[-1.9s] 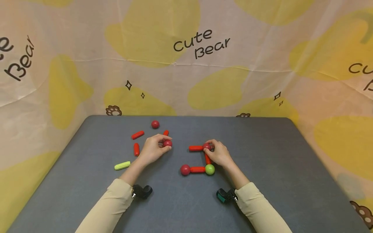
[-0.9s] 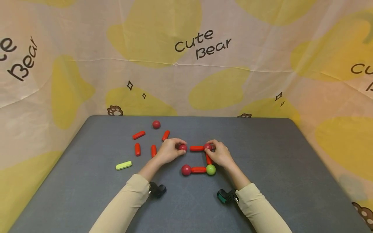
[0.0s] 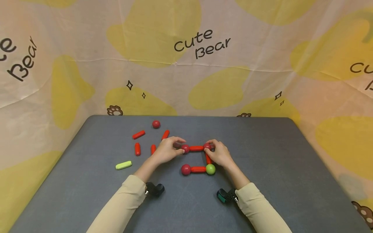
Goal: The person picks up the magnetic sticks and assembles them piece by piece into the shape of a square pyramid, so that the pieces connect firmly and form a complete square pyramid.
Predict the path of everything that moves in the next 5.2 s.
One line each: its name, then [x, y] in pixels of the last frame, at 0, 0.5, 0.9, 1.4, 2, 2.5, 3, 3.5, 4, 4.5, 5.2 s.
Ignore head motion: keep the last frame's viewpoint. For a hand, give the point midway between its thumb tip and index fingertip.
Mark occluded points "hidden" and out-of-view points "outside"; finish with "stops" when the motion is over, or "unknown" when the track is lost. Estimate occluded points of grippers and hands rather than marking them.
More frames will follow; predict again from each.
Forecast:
red magnetic stick: [153, 150] [153, 150] [153, 150] [154, 150] [155, 150] [158, 151] [167, 155] [176, 158] [182, 159] [183, 158] [186, 158]
left hand: [183, 146] [165, 142] [155, 146] [156, 148] [153, 149] [156, 150] [167, 153] [176, 156] [181, 158] [182, 157] [184, 158]

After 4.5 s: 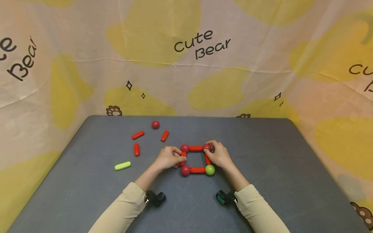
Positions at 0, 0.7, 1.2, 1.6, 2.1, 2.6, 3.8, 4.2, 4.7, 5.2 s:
red magnetic stick: [165, 136] [165, 136] [165, 136] [165, 136] [165, 136] [165, 136] [166, 134] [168, 135] [171, 135] [178, 147]
left hand: [182, 157] [183, 158] [183, 157] [183, 157] [178, 150] [168, 132] [164, 135] [166, 135] [170, 137] [178, 150]

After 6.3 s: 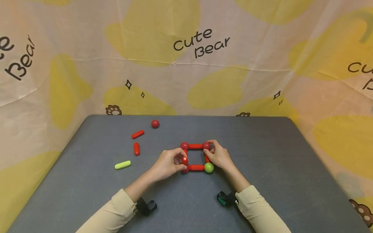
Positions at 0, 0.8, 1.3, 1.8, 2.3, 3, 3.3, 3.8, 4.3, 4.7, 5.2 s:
red magnetic ball: [185, 146] [185, 146] [185, 145] [178, 150] [177, 156] stops
red magnetic stick: [185, 153] [185, 153] [185, 154] [184, 159] [186, 163] stops
red magnetic stick: [185, 161] [185, 162] [185, 162] [192, 164] [197, 165] stops
green magnetic stick: [123, 165] [123, 165] [123, 165] [123, 165] [123, 165] [123, 165] [123, 165] [123, 165] [123, 164] [123, 165] [131, 160]
left hand: [184, 164] [178, 146] [184, 144] [179, 150] [176, 156] [170, 153] [156, 149] [129, 154] [123, 163] [124, 166] [130, 161]
right hand: [204, 147] [206, 158] [205, 160] [206, 154] [205, 151] stops

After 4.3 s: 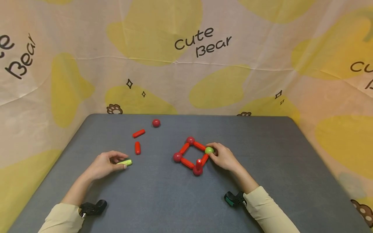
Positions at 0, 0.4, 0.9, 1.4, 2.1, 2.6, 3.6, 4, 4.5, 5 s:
red magnetic ball: [178, 157] [178, 157] [178, 157] [178, 157] [178, 157] [178, 157] [179, 163] [182, 168] [185, 171] [185, 171]
red magnetic stick: [188, 164] [188, 164] [188, 164] [188, 164] [188, 164] [188, 164] [191, 165] [194, 166] stops
red magnetic stick: [199, 164] [199, 164] [199, 164] [199, 164] [199, 164] [199, 164] [205, 161] [208, 158] [210, 157] [210, 156]
green magnetic stick: [124, 163] [124, 164] [132, 159] [150, 152] [174, 149] [176, 151] [178, 157] [182, 161] [185, 164] [185, 164]
left hand: [124, 162] [125, 165] [131, 161] [149, 155] [173, 150] [176, 152] [177, 162] [181, 167] [180, 165] [176, 148]
right hand: [205, 150] [205, 150] [205, 150] [205, 150] [205, 151] [205, 150] [202, 145] [198, 142] [200, 142] [208, 153]

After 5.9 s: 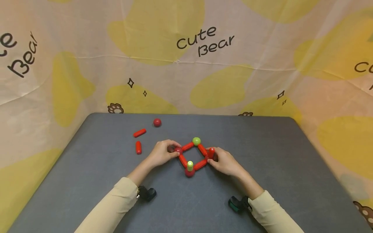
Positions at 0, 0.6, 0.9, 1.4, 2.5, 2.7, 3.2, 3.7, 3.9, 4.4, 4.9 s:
red magnetic ball: [189, 173] [198, 173] stops
red magnetic stick: [200, 165] [205, 160] stops
red magnetic stick: [211, 153] [210, 146] stops
green magnetic stick: [190, 166] [199, 166] stops
red magnetic stick: [139, 148] [139, 148] [139, 148] [139, 148] [139, 147] [139, 147] [140, 146] [152, 146] [158, 146] [172, 151] [177, 156]
left hand: [178, 151] [177, 159] [177, 161] [163, 148] [138, 144] [139, 145] [138, 144] [150, 144] [156, 145] [171, 152] [176, 156]

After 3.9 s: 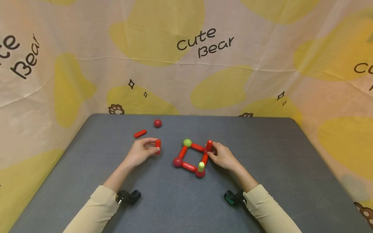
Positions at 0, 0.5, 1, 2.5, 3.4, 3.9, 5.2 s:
red magnetic ball: [200, 173] [200, 173] [200, 173] [210, 164] [209, 164] [210, 161] [209, 153]
red magnetic stick: [205, 159] [205, 159] [205, 159] [204, 153] [204, 153] [204, 151] [200, 148]
red magnetic stick: [209, 145] [209, 145] [209, 145] [201, 137] [202, 137] [199, 136] [190, 136]
green magnetic stick: [201, 167] [201, 167] [201, 167] [211, 157] [211, 157] [211, 155] [211, 147]
red magnetic stick: [158, 146] [172, 151] [178, 157] [187, 165] [187, 164] [189, 166] [198, 166]
left hand: [157, 146] [171, 152] [176, 157] [183, 169] [175, 147] [177, 150] [168, 150]
right hand: [205, 151] [205, 151] [205, 151] [199, 142] [209, 159] [206, 158] [206, 153]

